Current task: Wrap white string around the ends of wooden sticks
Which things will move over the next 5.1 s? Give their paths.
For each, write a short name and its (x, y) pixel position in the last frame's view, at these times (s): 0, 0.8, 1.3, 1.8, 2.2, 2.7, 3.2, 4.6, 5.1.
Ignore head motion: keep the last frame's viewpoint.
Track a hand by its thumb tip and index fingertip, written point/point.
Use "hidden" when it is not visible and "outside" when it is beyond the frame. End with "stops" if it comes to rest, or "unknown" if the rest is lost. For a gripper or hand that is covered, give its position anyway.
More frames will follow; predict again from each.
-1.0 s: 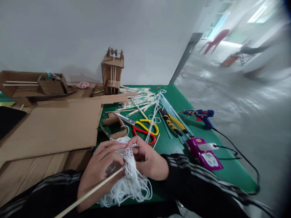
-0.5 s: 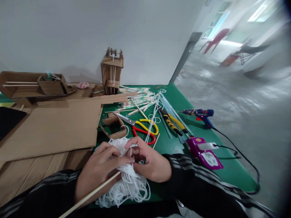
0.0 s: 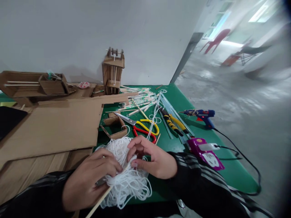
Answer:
wooden stick: (110, 187) (118, 171) (121, 165) (122, 161) (123, 157) (118, 155) (123, 149) (106, 147) (105, 148)
tangled bundle of white string: (126, 174) (123, 169) (125, 167) (125, 164) (129, 161) (134, 156) (134, 154) (132, 167) (133, 167)
left hand: (116, 178)/(115, 181) (109, 193)/(104, 183) (98, 213)/(95, 192) (92, 195)/(100, 193) (95, 198)/(95, 200) (115, 170)/(116, 141) unknown
right hand: (131, 165)/(129, 150) (137, 149)/(136, 146) (142, 143)/(141, 142) (147, 138)/(147, 135) (150, 134)/(150, 133) (148, 137)/(148, 135) (151, 133)/(150, 132) (141, 151)/(135, 137) (145, 136)/(142, 139)

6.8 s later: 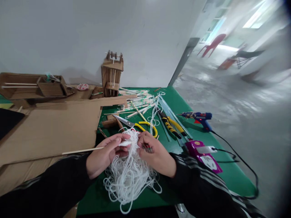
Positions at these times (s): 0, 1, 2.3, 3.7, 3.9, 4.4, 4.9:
wooden stick: (99, 148) (99, 149) (100, 148) (100, 155) (103, 157) (117, 155) (123, 144)
tangled bundle of white string: (130, 171) (130, 165) (130, 167) (128, 170) (128, 170) (128, 162) (130, 161)
left hand: (123, 137)/(129, 138) (122, 139)/(129, 138) (121, 138)/(124, 140) (127, 145)/(122, 151) (126, 152)/(116, 152) (103, 164)/(87, 169) unknown
right hand: (139, 150)/(141, 150) (135, 145)/(142, 147) (138, 143)/(130, 138) (132, 154)/(129, 150) (136, 149)/(135, 147) (146, 142)/(146, 140) (151, 137)/(149, 137)

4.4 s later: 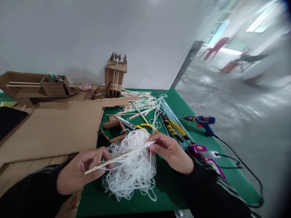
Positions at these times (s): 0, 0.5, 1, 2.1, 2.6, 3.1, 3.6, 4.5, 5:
wooden stick: (120, 157) (126, 147) (106, 153) (94, 152) (77, 168) (111, 130) (99, 147) (137, 111) (122, 126)
tangled bundle of white string: (131, 165) (132, 164) (133, 173) (142, 178) (141, 184) (141, 179) (137, 183) (135, 180) (135, 183)
right hand: (150, 145)/(148, 143) (154, 140)/(152, 140) (147, 148)/(144, 147) (151, 145)/(148, 146) (143, 152)/(140, 154) (151, 143)/(148, 145) (144, 150)/(141, 152) (148, 141)/(147, 145) (145, 148)/(143, 153)

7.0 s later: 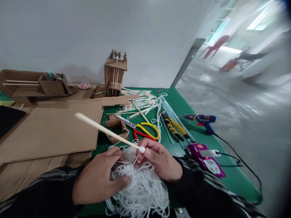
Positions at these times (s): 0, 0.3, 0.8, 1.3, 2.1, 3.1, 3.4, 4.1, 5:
wooden stick: (110, 133) (106, 137) (101, 140) (98, 145) (98, 143) (98, 144) (98, 143) (98, 143) (88, 159)
left hand: (128, 175)/(125, 167) (127, 172)/(131, 171) (128, 168)/(135, 167) (126, 160)/(125, 162) (119, 170)/(132, 167) (125, 163)/(123, 168) (119, 162)/(120, 167) (123, 154)/(123, 159) (128, 155)/(123, 160)
right hand: (146, 149)/(143, 153) (146, 150)/(142, 153) (142, 153)/(140, 156) (141, 153)/(139, 156) (141, 152)/(138, 155) (140, 152)/(138, 155) (140, 151)/(137, 155) (136, 150)/(135, 154) (133, 156)/(132, 159)

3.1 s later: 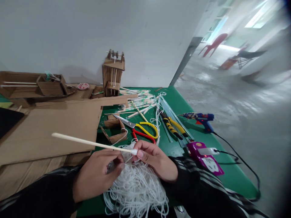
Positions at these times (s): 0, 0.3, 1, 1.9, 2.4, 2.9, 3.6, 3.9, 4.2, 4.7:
wooden stick: (95, 144) (96, 143) (96, 143) (86, 159) (91, 151) (117, 118) (126, 113) (119, 115) (120, 116) (123, 115)
left hand: (124, 162)/(121, 168) (117, 161)/(119, 167) (121, 154)/(121, 158) (126, 155)/(122, 160) (125, 154)/(122, 162) (129, 168)/(129, 166) (133, 166)/(135, 164) (128, 161)/(133, 165) (114, 166)/(119, 170) (122, 156)/(114, 162)
right hand: (138, 151)/(136, 155) (137, 150)/(135, 154) (134, 149)/(133, 153) (131, 155)/(130, 158) (133, 153)/(133, 158) (141, 145)/(140, 150) (142, 144)/(139, 148) (141, 142)/(139, 147) (141, 139)/(139, 144) (142, 143)/(138, 147)

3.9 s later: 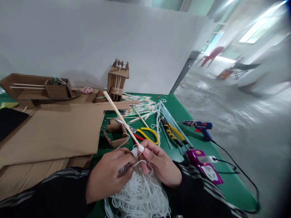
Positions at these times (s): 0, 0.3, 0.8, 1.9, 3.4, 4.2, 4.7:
wooden stick: (124, 121) (124, 122) (127, 121) (128, 120) (110, 134) (125, 131) (125, 143)
left hand: (131, 167)/(135, 170) (117, 171)/(122, 175) (125, 161)/(117, 167) (126, 164)/(125, 167) (127, 167)/(124, 168) (132, 158)/(133, 160) (133, 151)/(128, 156)
right hand: (144, 147)/(141, 153) (144, 145)/(141, 150) (145, 148)/(141, 152) (144, 148)/(140, 153) (139, 154)/(135, 159) (135, 158)/(132, 167) (133, 164)/(133, 156)

